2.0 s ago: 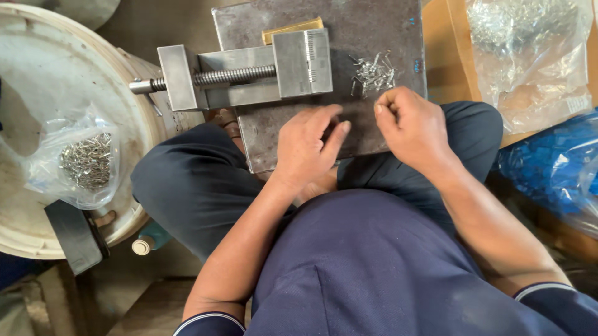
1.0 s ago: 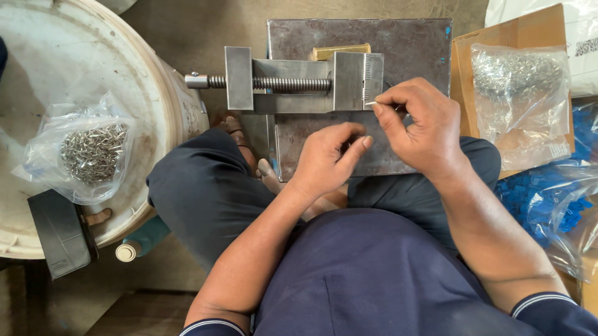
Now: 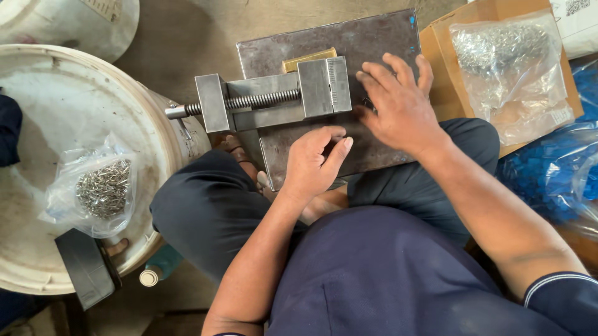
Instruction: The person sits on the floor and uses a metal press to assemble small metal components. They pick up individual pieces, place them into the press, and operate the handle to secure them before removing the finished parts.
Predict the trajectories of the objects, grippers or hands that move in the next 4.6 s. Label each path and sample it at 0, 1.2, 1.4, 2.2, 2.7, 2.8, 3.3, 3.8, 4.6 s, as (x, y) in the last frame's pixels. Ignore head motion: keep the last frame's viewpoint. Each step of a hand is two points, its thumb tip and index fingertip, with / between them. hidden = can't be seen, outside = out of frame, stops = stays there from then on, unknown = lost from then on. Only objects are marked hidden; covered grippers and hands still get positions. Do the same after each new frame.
small metal pin: hidden hidden hidden (352, 143) (340, 109) (337, 107) (337, 106) hidden hidden
left hand: (349, 141)/(343, 133) (348, 140)/(345, 133) (349, 141)/(345, 133) (352, 151)/(342, 151) (349, 147)/(344, 133) (349, 148)/(344, 134) (350, 148)/(345, 134) (348, 146)/(344, 134) (354, 153)/(349, 138)
right hand: (359, 110)/(363, 77) (365, 141)/(366, 135) (364, 141)/(366, 137) (359, 146)/(358, 134) (348, 108)/(349, 103) (345, 106)/(344, 102) (345, 108)/(341, 99) (381, 140)/(380, 133) (370, 137)/(369, 139)

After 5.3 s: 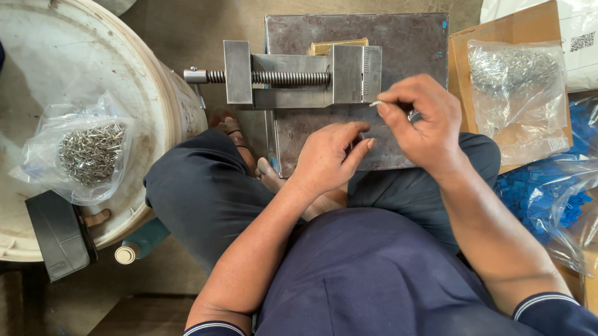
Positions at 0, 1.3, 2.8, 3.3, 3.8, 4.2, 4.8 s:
small metal pin: hidden (394, 123) (372, 99) (366, 92) hidden hidden hidden
left hand: (372, 143)/(368, 125) (374, 142)/(370, 121) (370, 140)/(365, 114) (370, 140)/(364, 110) (365, 137)/(364, 113) (366, 138)/(365, 115) (369, 141)/(362, 142)
right hand: (382, 106)/(385, 100) (398, 127)/(400, 122) (381, 99)/(387, 95) (374, 96)/(376, 92) (388, 138)/(389, 130) (378, 135)/(380, 129) (380, 134)/(378, 129)

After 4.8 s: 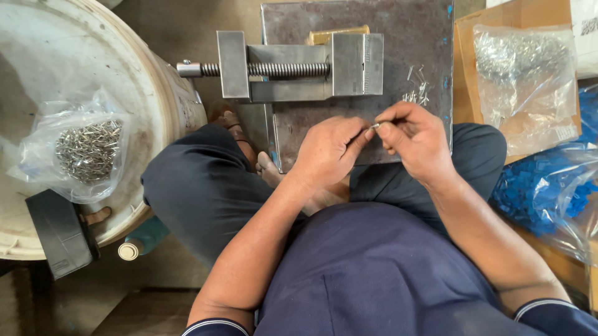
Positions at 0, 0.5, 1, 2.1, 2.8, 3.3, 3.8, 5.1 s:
small metal pin: (374, 125) (369, 95) (370, 93) (370, 88) hidden hidden hidden hidden
small metal pin: hidden hidden hidden hidden hidden (411, 117) (380, 122) hidden
left hand: (371, 134)/(364, 134) (371, 134)/(365, 102) (372, 136)/(365, 102) (373, 138)/(367, 104) (375, 136)/(370, 113) (377, 137)/(373, 116) (374, 132)/(372, 119) (369, 131)/(363, 119)
right hand: (382, 126)/(381, 121) (379, 95)/(383, 90) (375, 91)/(379, 87) (374, 87)/(374, 82) (431, 125)/(435, 118) (414, 120)/(418, 118) (397, 119)/(391, 122) (413, 97)/(419, 91)

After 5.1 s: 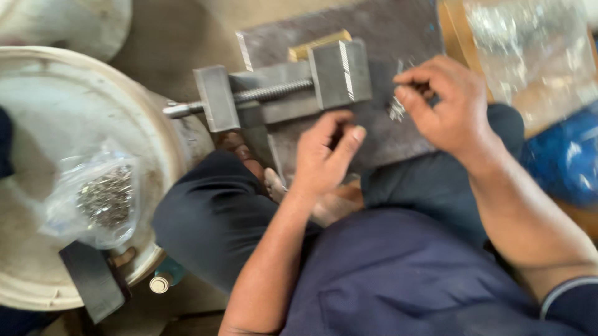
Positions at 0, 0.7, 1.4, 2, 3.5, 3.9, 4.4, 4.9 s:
small metal pin: hidden (415, 113) (377, 119) (363, 122) hidden hidden hidden hidden
small metal pin: hidden hidden (371, 105) (371, 105) hidden hidden hidden (371, 130)
left hand: (361, 131)/(354, 120) (365, 133)/(358, 121) (373, 137)/(367, 115) (366, 130)/(366, 119) (366, 132)/(361, 111) (368, 133)/(362, 110) (373, 136)/(368, 135) (363, 131)/(365, 139)
right hand: (398, 90)/(403, 83) (422, 113)/(426, 109) (390, 115)/(385, 119) (375, 117)/(378, 113) (380, 106)/(380, 96) (380, 105)/(387, 95) (380, 141)/(381, 130) (378, 133)/(374, 123)

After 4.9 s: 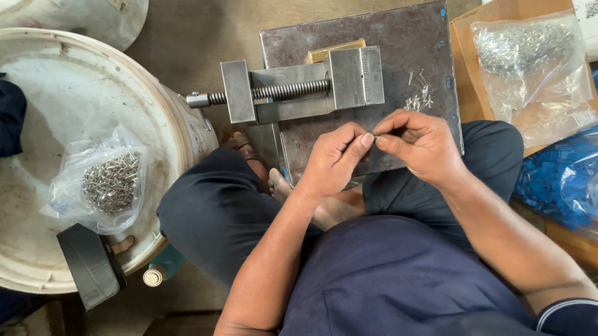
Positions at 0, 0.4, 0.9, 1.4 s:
small metal pin: (377, 137) (370, 106) (365, 105) (362, 106)
left hand: (369, 137)/(370, 146) (370, 135)/(365, 135) (375, 141)/(371, 118) (373, 144)/(369, 112)
right hand: (382, 141)/(379, 131) (377, 108)/(381, 102) (371, 106)/(372, 100) (369, 106)/(368, 99)

